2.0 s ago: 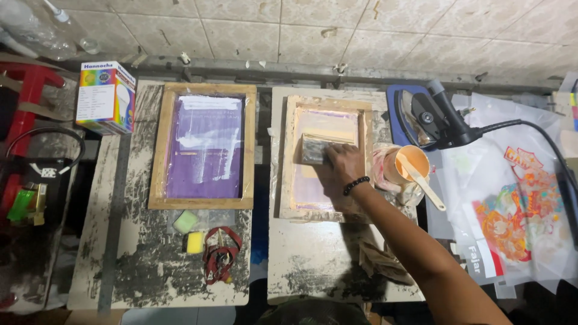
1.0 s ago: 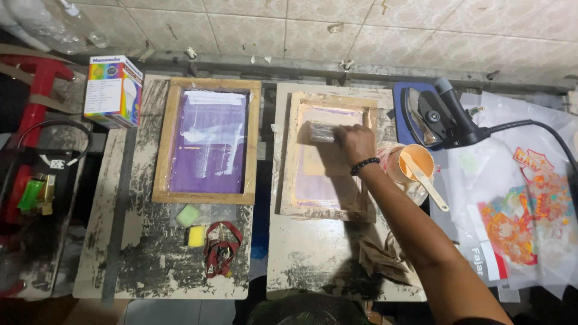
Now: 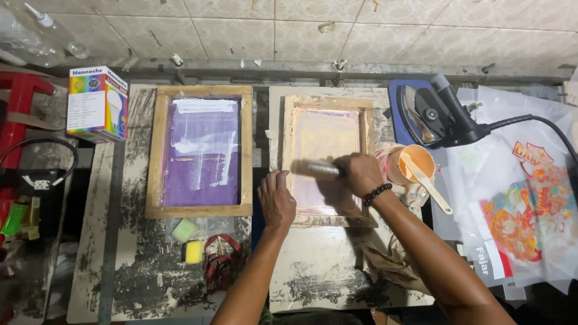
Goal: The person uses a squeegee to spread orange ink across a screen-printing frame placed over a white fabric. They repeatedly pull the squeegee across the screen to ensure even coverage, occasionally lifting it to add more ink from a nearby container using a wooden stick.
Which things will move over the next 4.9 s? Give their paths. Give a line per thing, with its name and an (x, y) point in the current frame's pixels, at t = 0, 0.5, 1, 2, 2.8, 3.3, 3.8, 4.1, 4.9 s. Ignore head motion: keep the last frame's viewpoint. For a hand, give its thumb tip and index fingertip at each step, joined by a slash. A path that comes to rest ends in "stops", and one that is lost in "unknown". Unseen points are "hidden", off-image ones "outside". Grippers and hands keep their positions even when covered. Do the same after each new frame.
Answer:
squeegee with dark taped handle: (331, 169) (328, 153) (327, 177) (326, 154) (327, 153) (321, 180) (327, 167) (328, 120) (325, 156)
right hand: (339, 176)/(342, 173) (340, 156)/(337, 155) (338, 183)/(340, 184) (337, 154)/(337, 160) (339, 157)/(338, 158) (333, 182)/(334, 187) (332, 171)/(327, 167) (338, 124)/(336, 122) (329, 164)/(327, 162)

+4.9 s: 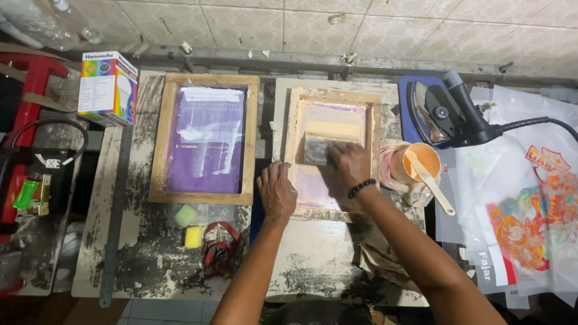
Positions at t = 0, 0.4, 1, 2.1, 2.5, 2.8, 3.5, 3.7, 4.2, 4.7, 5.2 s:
squeegee with dark taped handle: (328, 150) (330, 119) (333, 127) (343, 165) (387, 170) (406, 173) (468, 182) (477, 184) (446, 184) (355, 163) (328, 170)
wooden screen frame with orange ink: (332, 153) (332, 153) (332, 153) (332, 153) (333, 159) (333, 155) (338, 151) (344, 140) (335, 149) (327, 154) (327, 154)
left hand: (285, 181)/(289, 168) (285, 181)/(289, 169) (285, 180)/(289, 168) (287, 179)/(292, 171) (303, 224)/(296, 207) (301, 217)/(295, 204) (308, 210)/(299, 194) (311, 185)/(302, 170) (305, 214)/(298, 202) (305, 215)/(290, 187) (282, 182)/(284, 168)
right hand: (332, 158)/(329, 156) (342, 119)/(341, 123) (341, 131)/(337, 131) (351, 181)/(351, 171) (391, 191)/(397, 186) (408, 191)/(415, 179) (457, 200)/(468, 185) (463, 201)/(478, 183) (436, 197)/(452, 191) (358, 178)/(360, 170) (335, 178)/(333, 166)

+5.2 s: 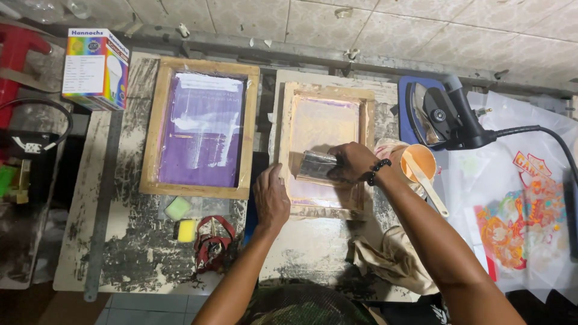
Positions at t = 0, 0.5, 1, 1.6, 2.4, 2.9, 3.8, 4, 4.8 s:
squeegee with dark taped handle: (325, 168) (329, 116) (345, 113) (323, 151) (328, 144) (330, 137) (344, 144) (346, 162) (320, 153)
flat wooden ink stick: (425, 183) (425, 183) (425, 183) (425, 183) (425, 183) (425, 183) (425, 183) (425, 183) (415, 170)
left hand: (280, 179)/(282, 165) (280, 180)/(284, 166) (283, 182)/(284, 168) (282, 180)/(284, 168) (281, 182)/(285, 169) (282, 182)/(284, 168) (292, 183)/(288, 170) (345, 207)/(333, 178) (316, 176)/(297, 158)
right hand: (332, 176)/(331, 164) (338, 121)/(337, 106) (350, 130)/(354, 117) (327, 152)/(327, 155) (337, 148)/(336, 146) (342, 137)/(337, 137) (343, 166)/(352, 161) (340, 167)/(352, 166) (411, 180)/(424, 166)

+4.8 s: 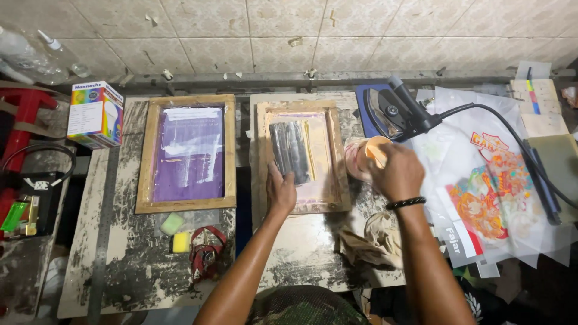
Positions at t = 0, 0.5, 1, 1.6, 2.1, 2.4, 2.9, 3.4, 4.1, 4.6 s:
squeegee with dark taped handle: (292, 153) (290, 160) (292, 159) (291, 159) (288, 159) (290, 158) (287, 154) (268, 146) (263, 150) (271, 149)
flat wooden ink stick: (377, 155) (388, 162) (360, 141) (349, 140) (344, 153) (344, 163) (340, 183) (336, 163) (305, 177) (355, 158)
left hand: (290, 172)/(274, 161) (276, 161)/(271, 164) (278, 159)/(277, 165) (278, 157)/(276, 164) (274, 157)/(274, 166) (273, 155)/(267, 160) (271, 150)/(263, 156) (253, 148)/(244, 154) (248, 149)/(233, 158) (278, 179)/(265, 164)
right hand: (371, 161)/(380, 148) (410, 172)/(408, 169) (386, 155)/(383, 150) (373, 151)/(371, 146) (370, 166)/(365, 159) (369, 175)/(362, 168) (368, 194)/(359, 188) (359, 186)/(354, 180) (314, 187)/(303, 169) (382, 177)/(370, 172)

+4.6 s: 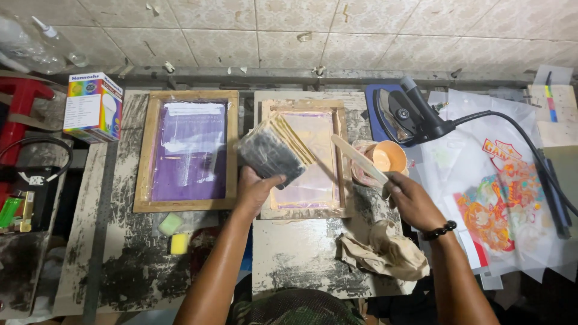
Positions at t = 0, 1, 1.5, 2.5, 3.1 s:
squeegee with dark taped handle: (275, 151) (289, 177) (289, 178) (287, 178) (283, 171)
flat wooden ink stick: (362, 162) (355, 148) (355, 151) (357, 176) (354, 212)
left hand: (282, 182)/(268, 165) (274, 158)/(278, 168) (264, 157)/(279, 169) (267, 156)/(276, 169) (256, 155)/(272, 161)
right hand: (390, 185)/(378, 178) (385, 160)/(378, 155) (386, 165)/(376, 159) (390, 192)/(378, 184) (392, 223)/(379, 220)

